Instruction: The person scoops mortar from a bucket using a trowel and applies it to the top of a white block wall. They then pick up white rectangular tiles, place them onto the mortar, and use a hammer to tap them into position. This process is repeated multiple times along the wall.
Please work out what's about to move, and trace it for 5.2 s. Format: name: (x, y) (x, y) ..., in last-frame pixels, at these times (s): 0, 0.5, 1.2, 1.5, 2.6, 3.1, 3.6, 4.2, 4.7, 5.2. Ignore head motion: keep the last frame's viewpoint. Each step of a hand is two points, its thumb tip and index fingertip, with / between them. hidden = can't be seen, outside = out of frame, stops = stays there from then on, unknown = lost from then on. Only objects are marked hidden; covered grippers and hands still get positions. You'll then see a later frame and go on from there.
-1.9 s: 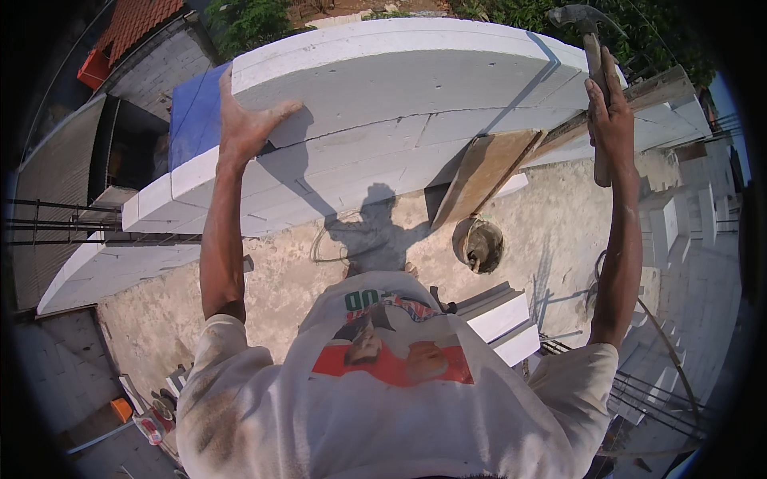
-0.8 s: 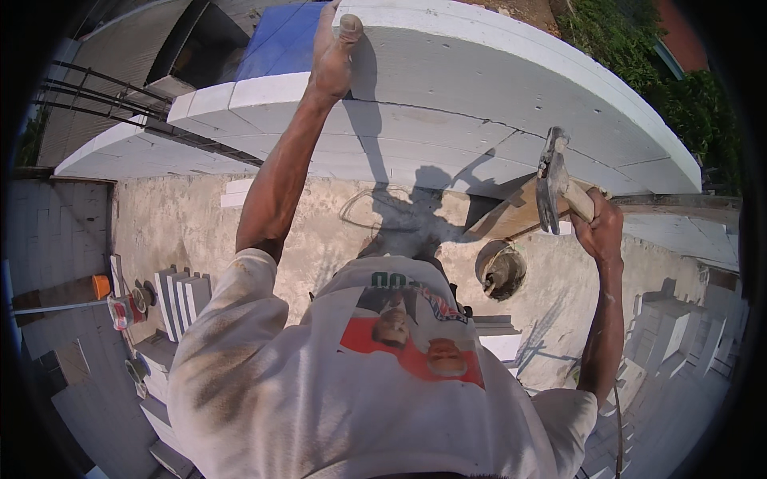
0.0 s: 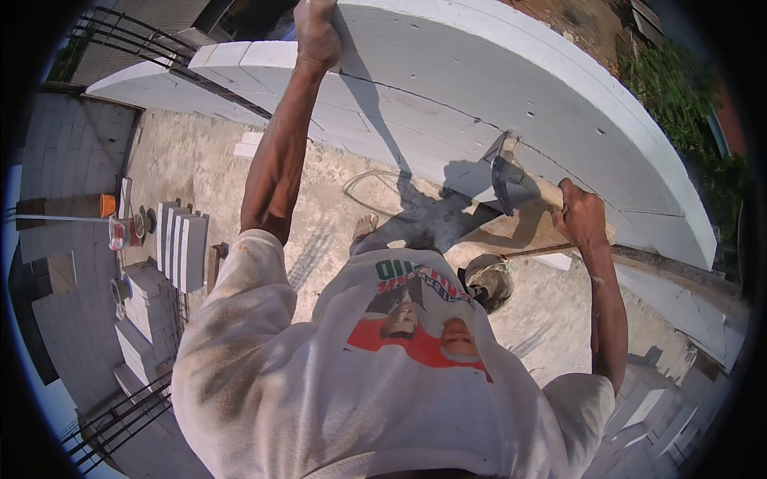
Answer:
claw hammer with wooden handle: (533, 188) (519, 206) (716, 184) (712, 179) (638, 118) (672, 228) (487, 307) (403, 327) (659, 309) (712, 243)
white rectangular block: (515, 78) (507, 76) (514, 76) (521, 84) (495, 62) (521, 75) stops
left hand: outside outside outside outside outside (360, 11)/outside (445, 145)/(475, 135) (577, 209)/(626, 176) (608, 151)/(631, 100) (609, 141)/(631, 102)
right hand: (559, 211)/(565, 196) (551, 205)/(558, 189) (679, 190)/(703, 158) (696, 199)/(720, 179) (643, 151)/(663, 108) (645, 235)/(669, 227) (394, 334)/(394, 334) (393, 323)/(395, 324) (620, 331)/(653, 326) (687, 281)/(712, 248)

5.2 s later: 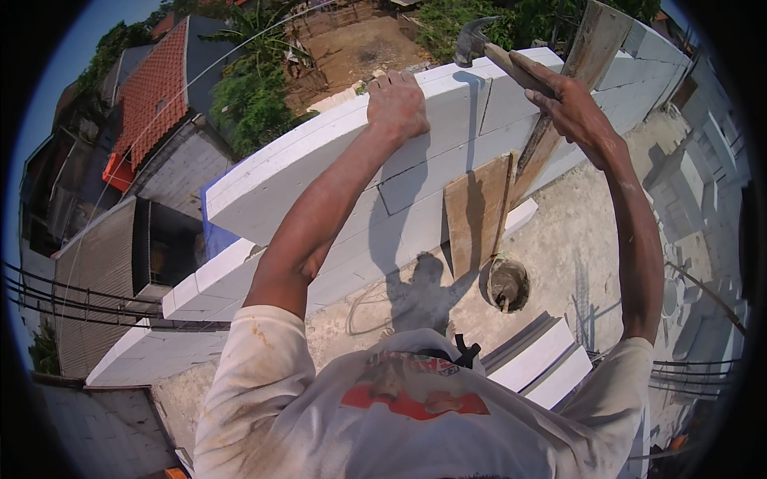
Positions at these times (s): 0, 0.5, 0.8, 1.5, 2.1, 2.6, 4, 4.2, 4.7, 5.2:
claw hammer with wooden handle: (503, 60) (526, 185) (490, 346) (511, 378) (527, 352) (529, 339) hidden hidden hidden hidden
mortar bucket: (506, 284) (506, 284) (506, 284) (506, 284) (506, 284) (510, 282) (389, 297) (372, 302) (336, 316) (319, 339)
mason's trowel: (506, 299) (506, 299) (506, 299) (506, 299) (506, 299) (506, 297) (401, 336) (385, 322) (502, 140) (557, 67)
left hand: (417, 117)/(399, 82) (424, 123)/(406, 77) (458, 114)/(443, 63) (448, 330)/(442, 318) (449, 309)/(439, 307) (496, 285)/(490, 290) (367, 292)/(362, 285) (348, 305)/(346, 312) (320, 335)/(317, 340) (312, 361)/(308, 367)
right hand: (526, 96)/(508, 60) (517, 218)/(524, 202) (479, 354)/(480, 356) (498, 386)/(500, 388) (507, 345)/(515, 342) (504, 304)/(505, 305) (413, 351)/(418, 352) (399, 342)/(409, 347) (502, 187)/(493, 189) (547, 98)/(558, 100)

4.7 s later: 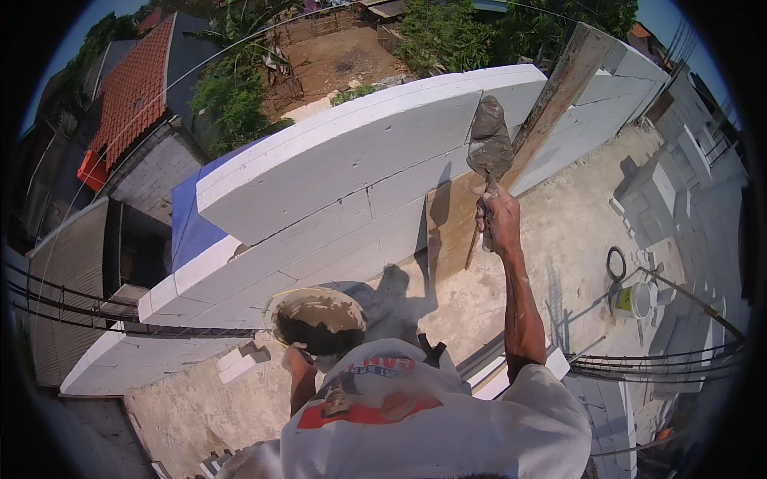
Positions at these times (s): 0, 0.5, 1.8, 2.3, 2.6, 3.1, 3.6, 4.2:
mortar bucket: (318, 323) (299, 347) (329, 314) (326, 311) (306, 317) (306, 343) (313, 324) (324, 312)
mason's trowel: (490, 150) (540, 84) (355, 327) (350, 346) (346, 303) (453, 99) (320, 246) (349, 341)
left hand: (301, 343)/(298, 348) (292, 370)/(289, 376) (307, 324)/(296, 328) (303, 312)/(294, 322) (294, 330)/(286, 334) (293, 361)/(287, 366) (300, 343)/(291, 349) (304, 325)/(292, 332)
right hand: (487, 193)/(479, 195) (528, 112)/(538, 115) (380, 324)/(379, 318) (372, 355)/(371, 344) (378, 330)/(383, 333) (448, 149)/(456, 147) (360, 277)/(364, 262) (373, 347)/(372, 342)

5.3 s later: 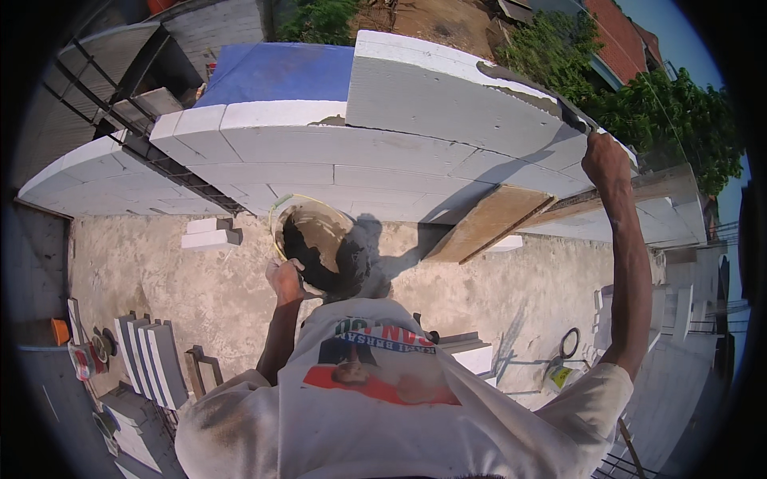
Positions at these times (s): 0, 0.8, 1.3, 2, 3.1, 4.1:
mortar bucket: (318, 245) (376, 246) (381, 241) (329, 251) (422, 244) (360, 243)
mason's trowel: (578, 119) (388, 268) (389, 276) (601, 146) (416, 262) (608, 172)
left hand: (295, 265)/(284, 266) (347, 235)/(338, 235) (355, 230)/(343, 234) (296, 267)/(293, 263) (393, 239)/(386, 236) (333, 250)/(325, 247)
right hand: (595, 143)/(596, 143) (403, 280)/(404, 278) (405, 304)/(405, 303) (623, 183)/(626, 179) (433, 282)/(434, 278) (607, 217)/(608, 211)

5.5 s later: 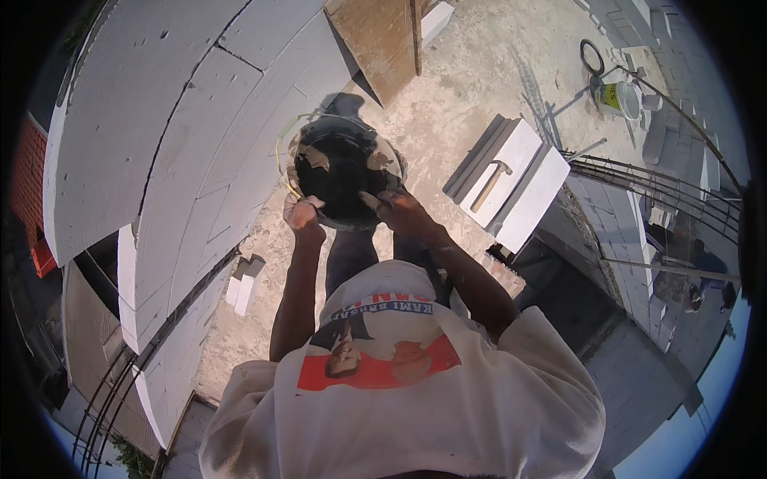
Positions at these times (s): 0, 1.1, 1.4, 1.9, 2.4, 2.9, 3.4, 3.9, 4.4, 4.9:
mortar bucket: (342, 171) (406, 165) (396, 164) (396, 164) (396, 164) (396, 164) (396, 164) (396, 164) hidden hidden
mason's trowel: (366, 192) (468, 165) (468, 165) (468, 165) (468, 165) (468, 165) hidden hidden hidden hidden
white rectangular block: (531, 201) (531, 201) (530, 201) (528, 194) (527, 191) (522, 199) (443, 260) (424, 263) (392, 222) outside
left hand: (312, 201)/(307, 199) (376, 178)/(374, 180) (353, 198)/(349, 199) (348, 242)/(344, 241) (368, 243)/(361, 240) (389, 234)/(380, 235) (379, 226)/(367, 206) (314, 253)/(313, 237) (255, 245)/(264, 228) (35, 312)/(54, 250)
right hand: (382, 214)/(379, 200) (519, 244)/(528, 250) (528, 216)/(537, 226) (523, 211)/(539, 221) (515, 202)/(529, 207) (517, 227)/(531, 222) (497, 282)/(488, 250) (519, 238)/(533, 204) (550, 163)/(530, 153) unknown

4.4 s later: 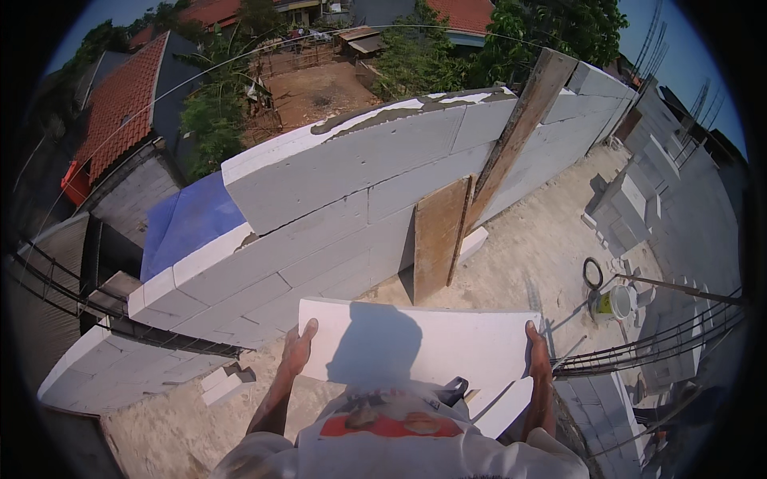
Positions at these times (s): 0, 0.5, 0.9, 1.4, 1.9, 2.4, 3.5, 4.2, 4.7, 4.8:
white rectangular block: (417, 347) (408, 160) (405, 82) (414, 78) (415, 79) (428, 78) (426, 79) (420, 79) stops
left hand: (313, 321)/(318, 320) (256, 165)/(259, 175) (289, 70)/(276, 93) (299, 82)/(290, 94) (298, 85)/(287, 106) (292, 87)/(285, 110) (353, 71)/(341, 91) (371, 142)/(333, 103) (374, 137)/(338, 92) (373, 137)/(338, 93)
right hand: (531, 321)/(520, 322) (532, 102)/(513, 114) (508, 41)/(491, 51) (536, 57)/(512, 50) (518, 54)/(514, 57) (512, 35)/(505, 42) (524, 69)/(510, 45) (537, 65)/(520, 38) (531, 60)/(507, 37) (531, 61)/(507, 35)

